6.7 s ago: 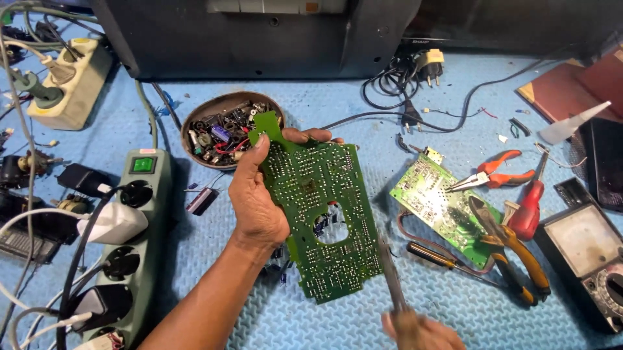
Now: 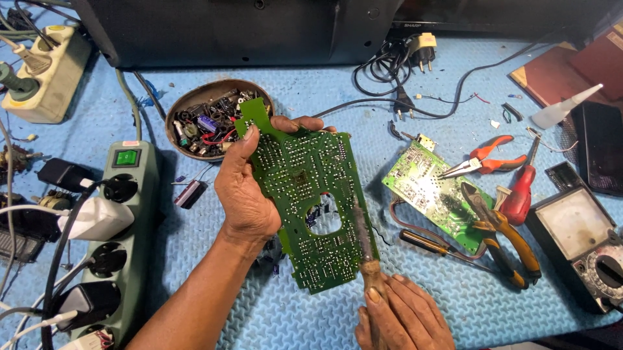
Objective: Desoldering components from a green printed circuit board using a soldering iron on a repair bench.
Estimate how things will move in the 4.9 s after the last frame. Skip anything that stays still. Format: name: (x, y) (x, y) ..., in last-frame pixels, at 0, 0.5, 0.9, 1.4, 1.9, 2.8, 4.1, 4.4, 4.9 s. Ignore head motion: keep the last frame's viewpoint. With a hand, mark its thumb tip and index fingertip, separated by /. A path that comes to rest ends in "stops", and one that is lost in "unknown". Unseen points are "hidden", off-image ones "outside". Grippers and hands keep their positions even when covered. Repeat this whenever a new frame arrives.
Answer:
large green circuit board with oval cutout: hidden hidden hidden (293, 205) (291, 219) stops
wooden-handled soldering iron: (371, 268) (369, 268) (363, 270) (442, 275) (406, 280) (399, 277) (400, 280) (398, 278) (405, 275)
right hand: (365, 314)/(370, 294) (360, 312)/(367, 290) (361, 316)/(359, 298) (441, 297)/(436, 302) (425, 318)/(431, 281) (415, 309)/(419, 280) (417, 309)/(419, 282) (416, 308)/(418, 280) (423, 306)/(425, 278)

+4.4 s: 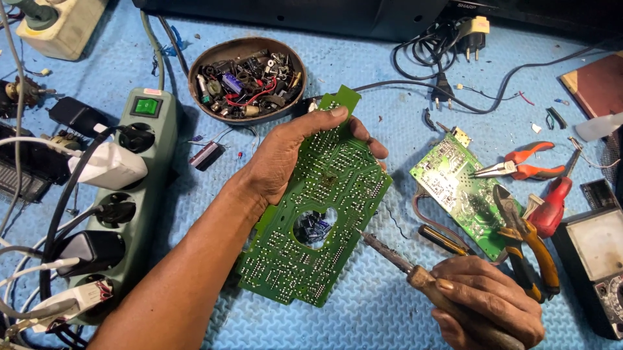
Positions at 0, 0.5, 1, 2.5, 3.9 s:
left hand: (343, 114)/(361, 137) (341, 115)/(363, 137) (334, 112)/(363, 134) stops
right hand: (436, 311)/(442, 283) (444, 310)/(448, 281) (444, 311)/(453, 281) (429, 297)/(435, 274) (427, 298)/(433, 273)

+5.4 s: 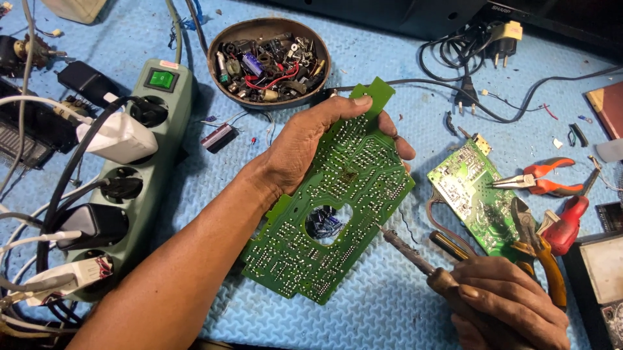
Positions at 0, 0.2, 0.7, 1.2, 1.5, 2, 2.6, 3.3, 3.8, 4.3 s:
wooden-handled soldering iron: (440, 280) (433, 279) (427, 276) (428, 276) stops
right hand: (449, 310)/(459, 285) (443, 309)/(453, 286) (436, 306)/(446, 283) (438, 307)/(447, 283) (442, 308)/(452, 286) stops

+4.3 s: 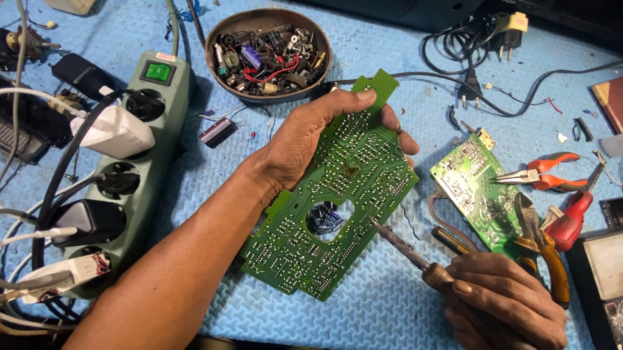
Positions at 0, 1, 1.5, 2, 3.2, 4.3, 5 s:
wooden-handled soldering iron: (435, 275) (433, 274) (430, 273) (433, 276) (454, 288) (446, 301) (425, 297)
right hand: (445, 303)/(456, 282) (445, 303)/(454, 283) (440, 303)/(452, 281) (448, 309)/(458, 284) (462, 326)/(477, 291) (437, 323)/(470, 309) (423, 315)/(450, 305)

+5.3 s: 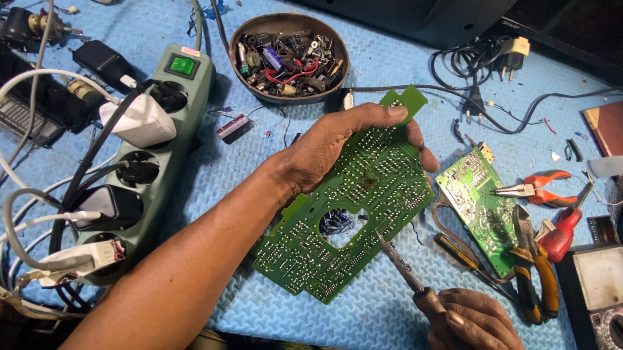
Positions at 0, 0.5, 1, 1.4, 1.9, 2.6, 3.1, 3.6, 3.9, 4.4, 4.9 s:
right hand: (423, 318)/(450, 309) (432, 330)/(460, 313) (430, 329)/(453, 308) (429, 330)/(451, 307) (430, 333)/(455, 309) (427, 334)/(450, 307) (428, 335)/(451, 311) (432, 331)/(455, 308) stops

